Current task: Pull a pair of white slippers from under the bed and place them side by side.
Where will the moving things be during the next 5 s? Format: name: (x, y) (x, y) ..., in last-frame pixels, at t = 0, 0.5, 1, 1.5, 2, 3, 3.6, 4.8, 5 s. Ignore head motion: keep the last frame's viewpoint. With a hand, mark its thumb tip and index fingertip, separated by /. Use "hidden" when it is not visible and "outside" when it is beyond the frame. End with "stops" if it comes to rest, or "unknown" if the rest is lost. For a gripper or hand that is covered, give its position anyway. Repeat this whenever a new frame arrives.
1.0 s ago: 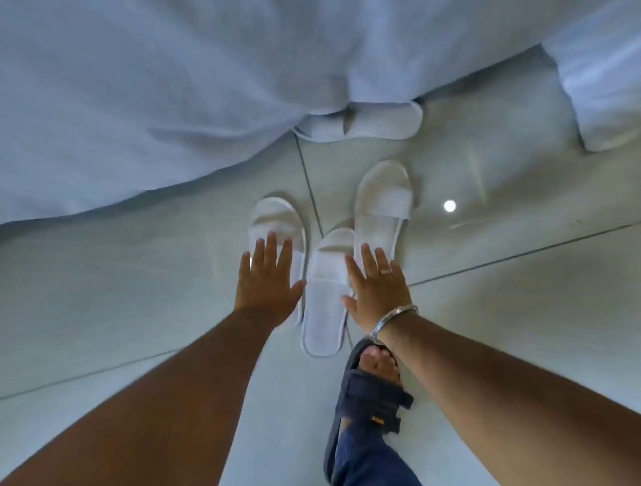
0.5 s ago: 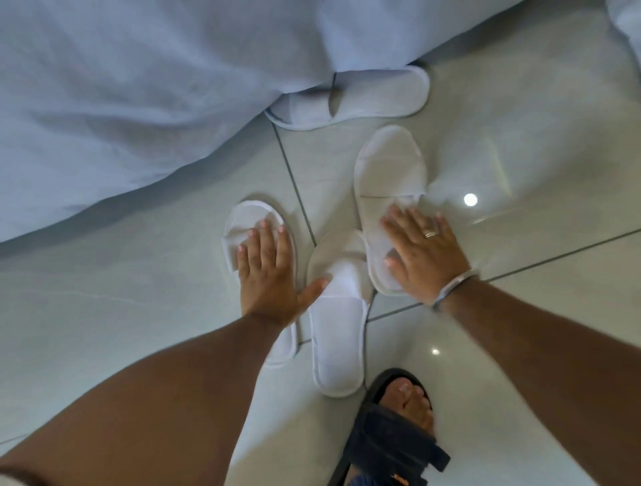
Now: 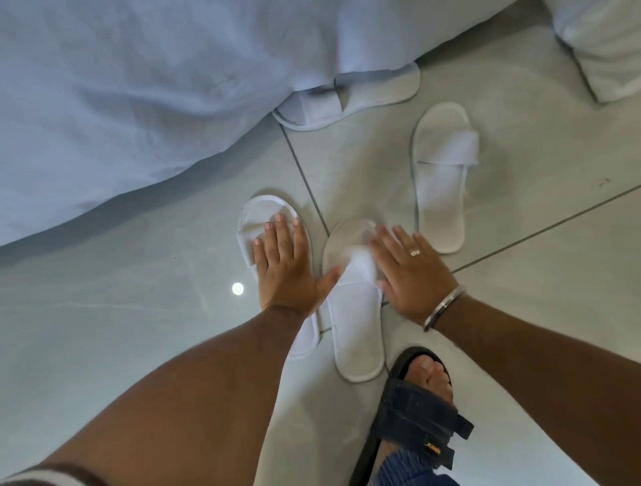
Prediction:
white slipper: (279, 275) (271, 277) (220, 273) (163, 314) (171, 277) (123, 337) (47, 387) (18, 396) (0, 397)
white slipper: (355, 301) (351, 295) (318, 291) (317, 292) (332, 251) (209, 280) (125, 334) (110, 343) (130, 347)
left hand: (340, 266)/(292, 222) (282, 261)/(253, 219) (230, 278)/(252, 236) (209, 312)/(196, 273) (191, 312)/(214, 282) (149, 372)/(108, 312) (87, 446)/(28, 363) (76, 445)/(7, 357) (125, 370)/(56, 311)
right hand: (383, 284)/(375, 239) (344, 293)/(334, 238) (328, 289)/(338, 233) (329, 305)/(321, 250) (325, 266)/(358, 223) (216, 348)/(189, 276) (146, 401)/(88, 339) (117, 416)/(65, 349) (181, 356)/(154, 286)

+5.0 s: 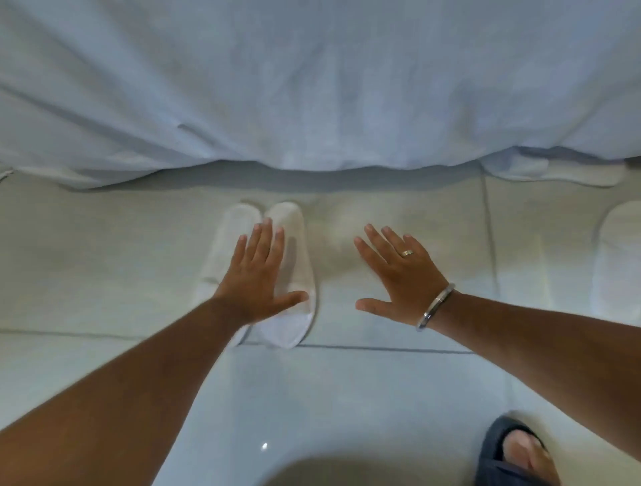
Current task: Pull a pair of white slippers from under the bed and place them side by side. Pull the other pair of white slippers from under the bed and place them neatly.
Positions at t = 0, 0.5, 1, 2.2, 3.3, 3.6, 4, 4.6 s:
white slipper: (618, 269) (618, 269) (595, 269) (578, 250) (609, 243) (622, 265) outside outside
white slipper: (554, 168) (554, 168) (553, 155) (635, 291) (608, 299) (585, 296) (617, 273) (636, 288)
left hand: (309, 294)/(279, 228) (575, 290)/(570, 247) (581, 297)/(594, 268) (563, 281)/(576, 254) (592, 291)/(574, 242) (608, 304)/(587, 249) (637, 328)/(612, 260) outside/(636, 275)
right hand: (358, 304)/(360, 240) (573, 203)/(594, 172) (596, 176)/(595, 163) (604, 348)/(592, 318) outside outside outside outside

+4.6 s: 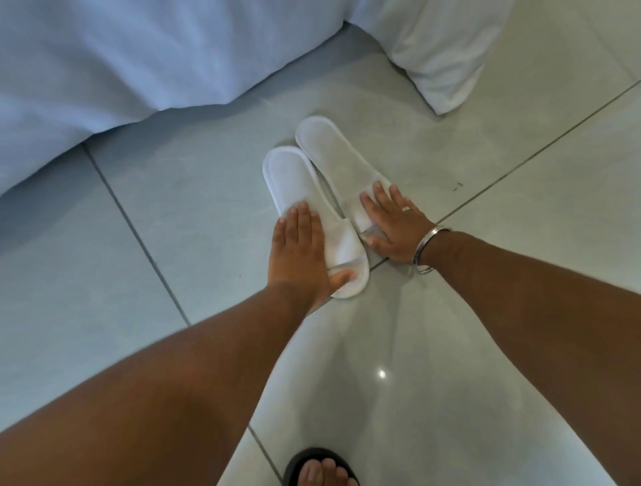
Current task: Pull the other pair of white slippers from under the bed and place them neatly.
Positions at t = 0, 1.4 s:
right hand: (365, 239)/(363, 195) (377, 244)/(368, 210)

